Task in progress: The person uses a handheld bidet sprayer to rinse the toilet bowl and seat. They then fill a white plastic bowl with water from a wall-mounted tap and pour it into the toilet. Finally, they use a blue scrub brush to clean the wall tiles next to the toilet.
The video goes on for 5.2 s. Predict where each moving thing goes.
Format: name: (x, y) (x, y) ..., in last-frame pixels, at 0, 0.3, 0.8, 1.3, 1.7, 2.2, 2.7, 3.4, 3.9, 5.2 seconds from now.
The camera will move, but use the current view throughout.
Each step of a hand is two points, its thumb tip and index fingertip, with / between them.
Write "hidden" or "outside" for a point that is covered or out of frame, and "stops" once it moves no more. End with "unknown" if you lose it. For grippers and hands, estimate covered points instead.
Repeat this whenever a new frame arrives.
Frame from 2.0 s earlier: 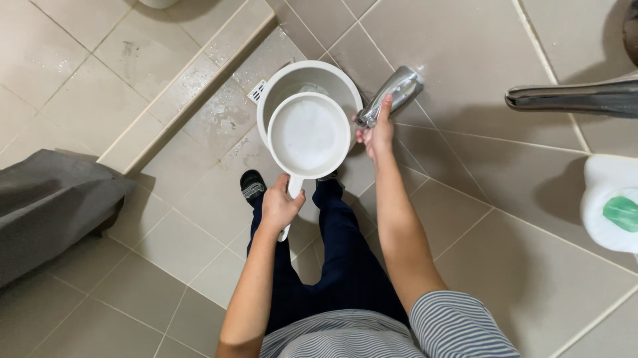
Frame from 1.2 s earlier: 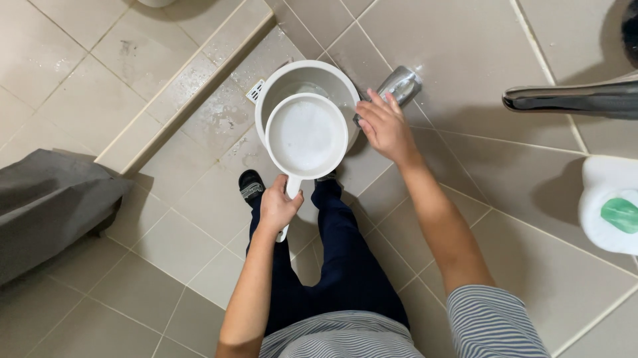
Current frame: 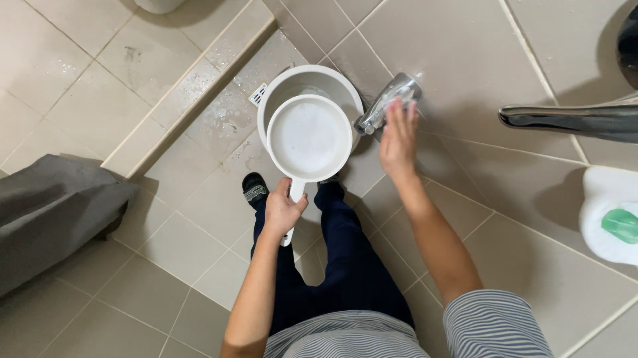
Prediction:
white plastic water dipper with handle: (309, 139) (313, 140) (314, 145) (317, 150) (312, 159) (320, 149) (313, 141) (321, 146) (320, 155) (313, 132)
left hand: (305, 196)/(294, 183) (309, 198)/(299, 185) (309, 196)/(279, 170) (303, 196)/(304, 192) (304, 204)/(306, 198) (306, 194)/(308, 188) (304, 187)/(305, 182) (309, 194)/(312, 188) (310, 201)/(310, 197) (319, 180)/(321, 177)
right hand: (385, 126)/(391, 104) (321, 186)/(319, 170) (330, 182)/(326, 180) (326, 192)/(324, 191) (316, 156)/(315, 147) (377, 112)/(368, 119) (376, 126)/(372, 103) (331, 158)/(327, 150) (352, 114)/(348, 120) (362, 106)/(389, 102)

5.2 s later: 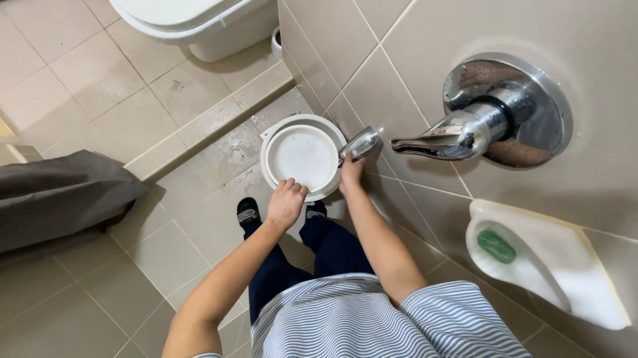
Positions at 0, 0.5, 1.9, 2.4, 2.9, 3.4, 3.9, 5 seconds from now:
white plastic water dipper with handle: (302, 159) (289, 157) (237, 126) (203, 71) (173, 19) outside outside outside
left hand: (300, 197)/(302, 195) (288, 195)/(291, 193) (199, 178)/(192, 154) (168, 121)/(162, 101) (136, 63)/(133, 44) (123, 19)/outside outside outside
right hand: (347, 149)/(371, 151) (348, 149)/(338, 151) (263, 148)/(267, 141) (238, 96)/(240, 90) (212, 43)/(213, 45) outside outside outside

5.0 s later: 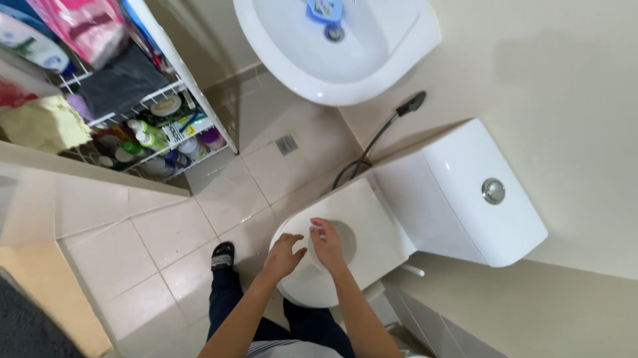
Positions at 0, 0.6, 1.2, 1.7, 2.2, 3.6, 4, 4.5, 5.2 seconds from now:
white plastic water dipper with handle: (339, 242) (339, 242) (339, 242) (339, 242) (339, 242) (339, 242) (339, 242) (332, 236) (353, 280)
blue long-handled scrub brush: (323, 9) (323, 9) (323, 9) (323, 9) (287, 21) (320, 266) (315, 259) (321, 257) (334, 283)
left hand: (305, 248)/(301, 234) (199, 235)/(202, 221) (199, 168)/(202, 149) (240, 65)/(241, 29) (247, 61)/(245, 39) (267, 241)/(271, 232) (294, 258)/(289, 248) (306, 245)/(298, 258) (312, 272)/(296, 269)
right hand: (313, 227)/(314, 218) (222, 210)/(225, 204) (225, 155)/(229, 148) (268, 29)/(274, 23) outside/(297, 2) (314, 266)/(320, 269) (314, 264)/(333, 263) (313, 259)/(333, 256) (322, 287)/(336, 287)

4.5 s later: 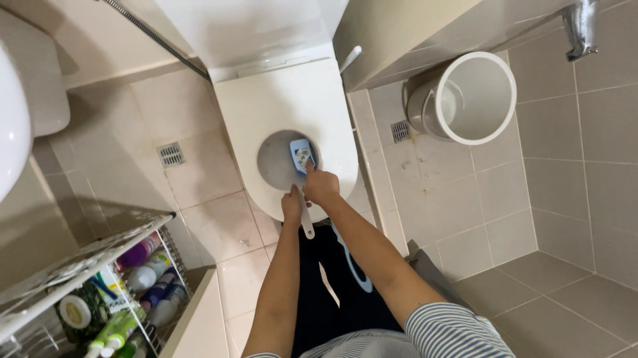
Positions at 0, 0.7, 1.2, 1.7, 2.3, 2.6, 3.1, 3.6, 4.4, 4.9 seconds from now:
white plastic water dipper with handle: (286, 162) (339, 171) (445, 190) (572, 172) outside outside hidden hidden hidden hidden
blue long-handled scrub brush: (310, 171) (345, 170) (407, 174) (552, 212) outside outside hidden hidden hidden hidden
left hand: (293, 183)/(305, 193) (320, 198)/(312, 211) (390, 222)/(374, 210) (479, 208)/(460, 200) (564, 167)/(544, 149) (596, 128)/(580, 116) outside outside outside outside
right hand: (308, 188)/(312, 161) (339, 191)/(344, 174) (390, 179)/(409, 155) (487, 162)/(488, 136) (567, 133)/(583, 86) (619, 100)/(637, 41) unknown

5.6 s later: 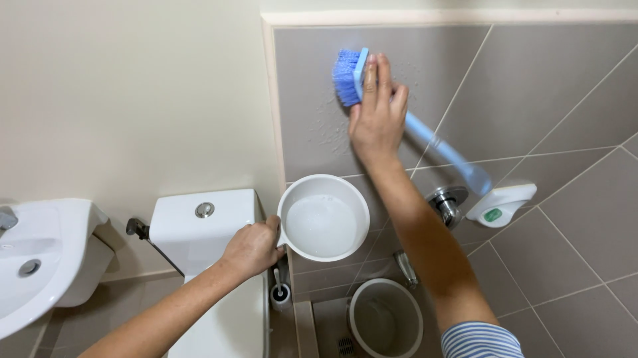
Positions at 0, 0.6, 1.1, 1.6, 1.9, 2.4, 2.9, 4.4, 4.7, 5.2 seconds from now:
white plastic water dipper with handle: (322, 219) (322, 220) (322, 223) (323, 234) (323, 237) (323, 245) (329, 252) (348, 257) (342, 258) (350, 249)
blue long-handled scrub brush: (416, 127) (415, 150) (384, 161) (397, 162) (438, 157) (447, 170) (445, 169) (475, 158) (486, 131) (500, 111)
left hand: (279, 250)/(271, 231) (277, 249)/(271, 226) (283, 251)/(289, 232) (283, 262)/(290, 243) (281, 266)/(289, 247) (288, 267)/(291, 250) (290, 273)/(296, 257) (329, 297)/(334, 282) (321, 300)/(327, 286) (326, 290)/(331, 275)
right hand: (359, 101)/(370, 59) (331, 117)/(334, 86) (292, 131)/(291, 100) (307, 144)/(299, 115) (368, 118)/(384, 86) (367, 152)/(367, 128) (358, 153)/(354, 128) (390, 156)/(378, 145) (412, 101)/(426, 70) (429, 62)/(457, 25)

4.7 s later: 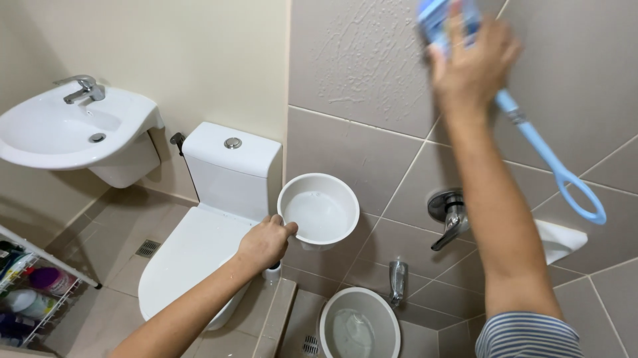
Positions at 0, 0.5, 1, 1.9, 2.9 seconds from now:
white plastic water dipper with handle: (317, 211) (326, 201) (336, 198) (324, 196) (317, 197)
blue long-handled scrub brush: (512, 109) (537, 89) (545, 64) (440, 113) (394, 86)
left hand: (279, 239)/(292, 230) (285, 226)/(297, 217) (295, 221)/(307, 214) (283, 221)/(296, 214) (276, 220)/(283, 212)
right hand: (438, 57)/(457, 14) (468, 15)/outside outside (353, 83)/(335, 60) (298, 63)/(278, 41)

